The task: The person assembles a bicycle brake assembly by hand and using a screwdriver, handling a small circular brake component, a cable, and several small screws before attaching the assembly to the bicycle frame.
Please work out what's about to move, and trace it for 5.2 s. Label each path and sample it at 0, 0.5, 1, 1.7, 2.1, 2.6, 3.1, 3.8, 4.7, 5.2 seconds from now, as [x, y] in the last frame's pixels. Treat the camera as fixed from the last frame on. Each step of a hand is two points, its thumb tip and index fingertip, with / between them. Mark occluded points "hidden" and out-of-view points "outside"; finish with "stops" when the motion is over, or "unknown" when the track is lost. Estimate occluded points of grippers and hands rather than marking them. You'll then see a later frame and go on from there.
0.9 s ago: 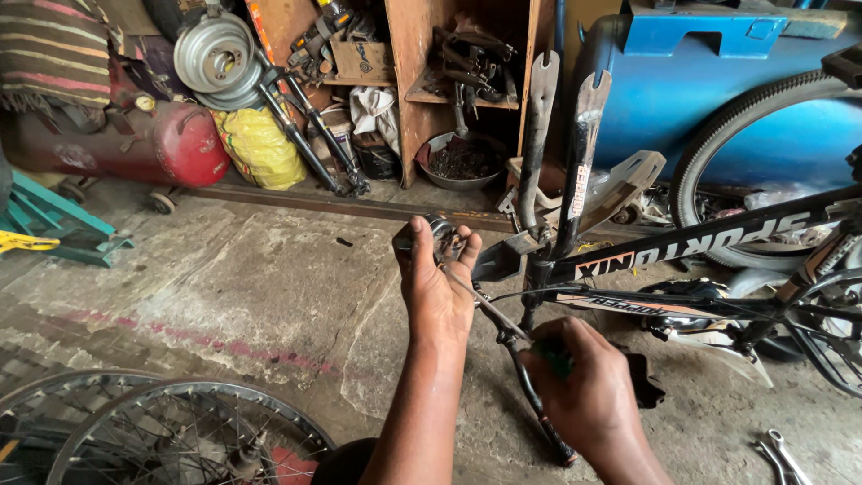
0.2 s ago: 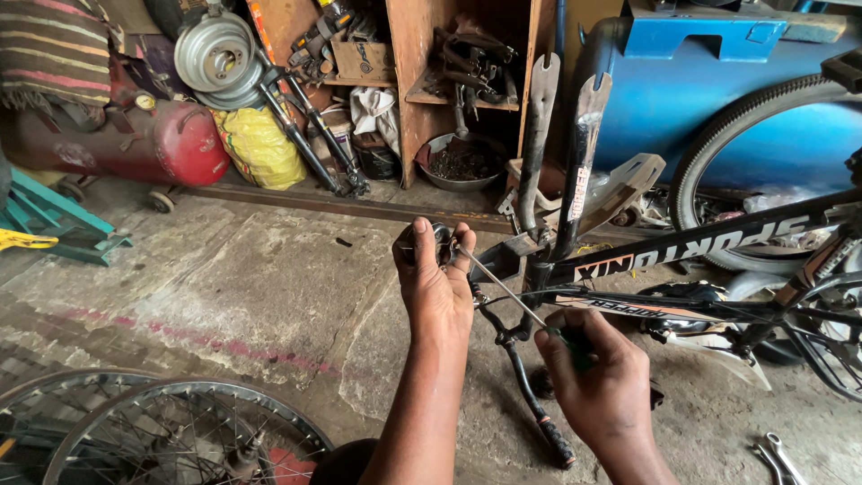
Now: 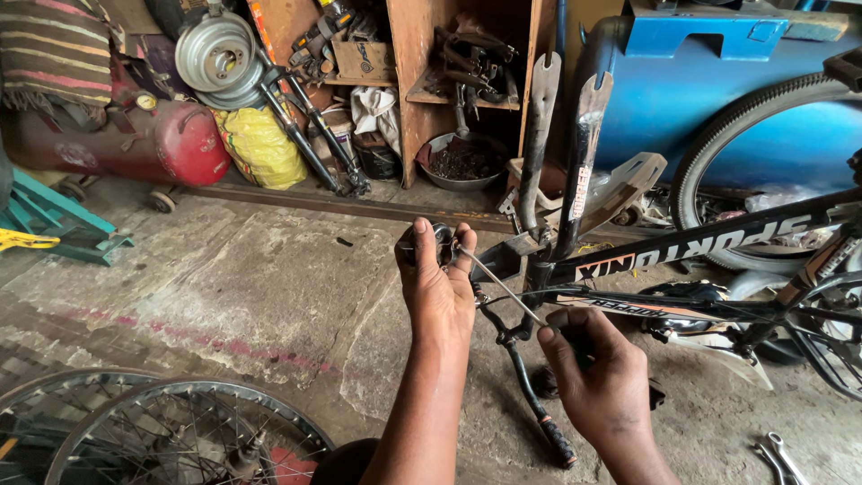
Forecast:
green-handled screwdriver: [541, 322] [539, 327] [516, 269] [469, 234] hidden hidden hidden hidden hidden hidden
small round metal brake component: [438, 245] [442, 247] [455, 263] [446, 236] [447, 342] hidden hidden hidden hidden hidden
small black brake bracket: hidden hidden [442, 363] [442, 363] [442, 363] [442, 363] [451, 339] hidden [426, 324] [426, 351]
left hand: [419, 223]/[422, 227] [431, 223]/[426, 226] [465, 244]/[442, 241] [306, 212]/[321, 213] [335, 227]/[348, 228] [380, 234]/[387, 238] [410, 239]/[413, 253] [416, 258]/[419, 264] [376, 248]/[384, 255] [366, 260]/[371, 266]
right hand: [544, 331]/[549, 327] [539, 343]/[554, 334] [482, 293]/[498, 258] [448, 243]/[471, 226] [444, 349]/[441, 334] [508, 411]/[510, 388] [451, 394]/[445, 369] [429, 348]/[435, 341] [438, 378]/[439, 368] [430, 383]/[442, 384]

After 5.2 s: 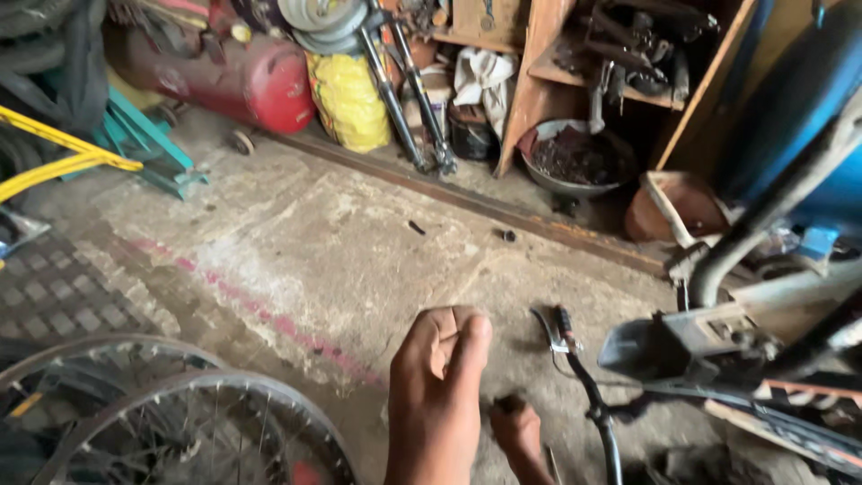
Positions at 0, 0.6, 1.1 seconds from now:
left hand: [481, 313]/[482, 314] [496, 338]/[492, 346] [490, 318]/[493, 322]
right hand: [487, 403]/[499, 406] [494, 386]/[495, 381] [568, 326]/[569, 319]

